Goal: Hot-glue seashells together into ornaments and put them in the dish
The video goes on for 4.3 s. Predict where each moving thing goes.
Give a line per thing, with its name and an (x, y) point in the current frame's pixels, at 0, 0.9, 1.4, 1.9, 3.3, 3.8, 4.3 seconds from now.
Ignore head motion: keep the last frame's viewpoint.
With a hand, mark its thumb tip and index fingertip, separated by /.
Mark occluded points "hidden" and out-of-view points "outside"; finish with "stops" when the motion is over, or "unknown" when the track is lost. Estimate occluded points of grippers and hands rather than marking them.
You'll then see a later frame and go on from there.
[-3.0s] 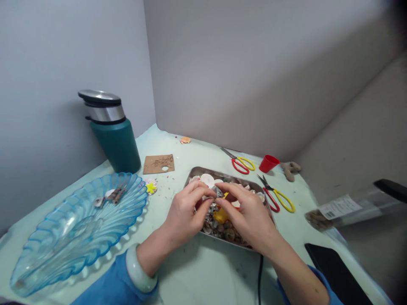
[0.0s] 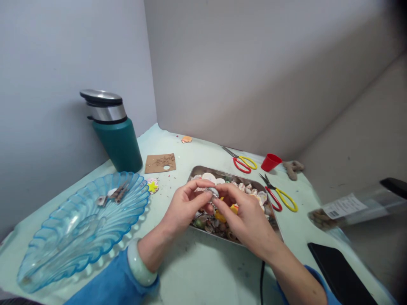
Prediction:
grey-and-white speckled shell ornament: (213, 192) (211, 193) (207, 188) (206, 189) hidden hidden (263, 193)

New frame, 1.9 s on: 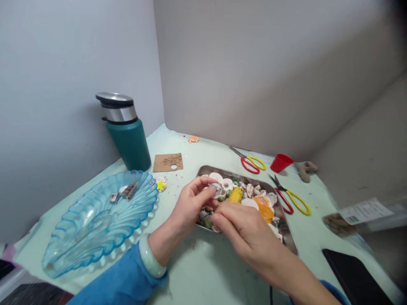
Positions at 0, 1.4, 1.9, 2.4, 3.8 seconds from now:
grey-and-white speckled shell ornament: (214, 188) hidden hidden (273, 194) (228, 192)

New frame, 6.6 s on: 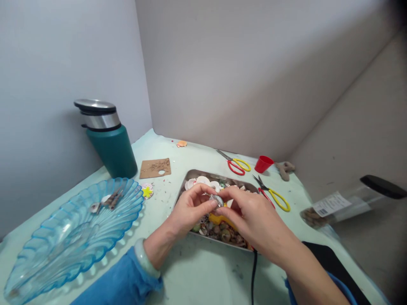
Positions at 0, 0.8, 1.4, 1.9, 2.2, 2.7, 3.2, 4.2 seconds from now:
left hand: (221, 202)/(218, 196) (220, 200)/(217, 196) (221, 201)/(219, 197) (220, 200)/(214, 198) (218, 199)/(213, 196) (219, 200)/(211, 192) (220, 202)/(211, 194) (214, 194)/(214, 193)
right hand: (222, 207)/(221, 203) (220, 208)/(221, 206) (221, 208)/(221, 207) (219, 209)/(219, 206) (219, 205)/(216, 204) (225, 195)/(219, 193) (226, 197)/(224, 201) (219, 202)/(216, 197)

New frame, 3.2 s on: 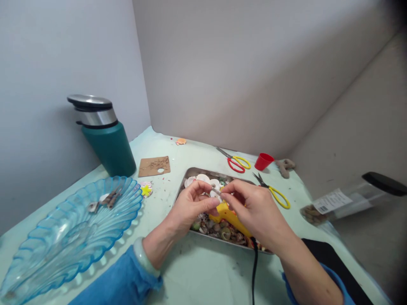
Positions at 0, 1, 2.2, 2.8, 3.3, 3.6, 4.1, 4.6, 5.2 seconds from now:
left hand: (221, 200)/(211, 192) (215, 192)/(215, 191) (218, 193)/(212, 196) (213, 193)/(212, 198) (212, 195)/(216, 198) (221, 203)/(222, 190) (217, 201)/(216, 188) (218, 201)/(220, 188) (221, 202)/(219, 185)
right hand: (226, 195)/(224, 199) (220, 200)/(217, 195) (220, 198)/(224, 192) (222, 195)/(219, 190) (223, 195)/(221, 199) (226, 192)/(223, 197) (226, 193)/(221, 196) (226, 197)/(221, 199) (225, 195)/(223, 199)

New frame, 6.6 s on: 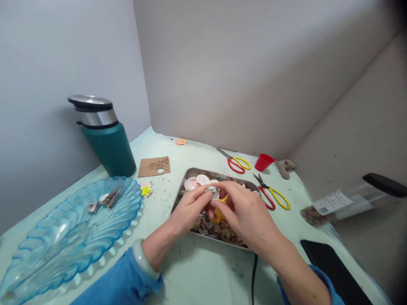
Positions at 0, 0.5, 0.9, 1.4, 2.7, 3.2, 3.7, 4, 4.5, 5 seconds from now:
grey-and-white speckled shell ornament: (213, 192) (212, 193) (211, 193) (211, 193) (122, 200) (116, 211) (120, 200) stops
yellow hot glue gun: (221, 213) (221, 213) (221, 213) (221, 213) (221, 213) (221, 213) (221, 213) (221, 213) (230, 222) (295, 212)
right hand: (218, 199)/(212, 189) (218, 200)/(213, 193) (218, 199)/(215, 195) (217, 201)/(214, 194) (115, 206)/(116, 197) (108, 215)/(111, 203) (139, 186)/(141, 180) (218, 197)/(220, 194) (233, 225)/(231, 214) (260, 207)/(251, 199)

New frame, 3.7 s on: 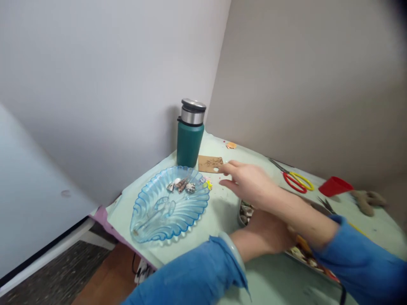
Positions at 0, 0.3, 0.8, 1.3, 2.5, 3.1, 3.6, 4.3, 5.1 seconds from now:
yellow hot glue gun: (294, 246) (294, 246) (311, 235) outside (363, 243) (357, 240) (358, 237) (342, 217) (349, 220)
small pale seashell: hidden hidden hidden hidden hidden hidden (298, 219) (307, 229) (309, 219)
left hand: (298, 230)/(301, 207) (302, 224)/(301, 224) (272, 192)/(272, 194) (280, 202)/(277, 204) (278, 235)/(276, 234) (286, 221)/(281, 221) (307, 228)/(293, 215) (315, 231)/(306, 227) (315, 220)/(301, 212)
right hand: (224, 180)/(222, 175) (306, 213)/(302, 209) (319, 247)/(311, 234) (375, 240)/(347, 227) (345, 249)/(334, 236) (340, 246)/(330, 237) (339, 242)/(330, 237) (317, 222)/(313, 219) (322, 225)/(312, 215)

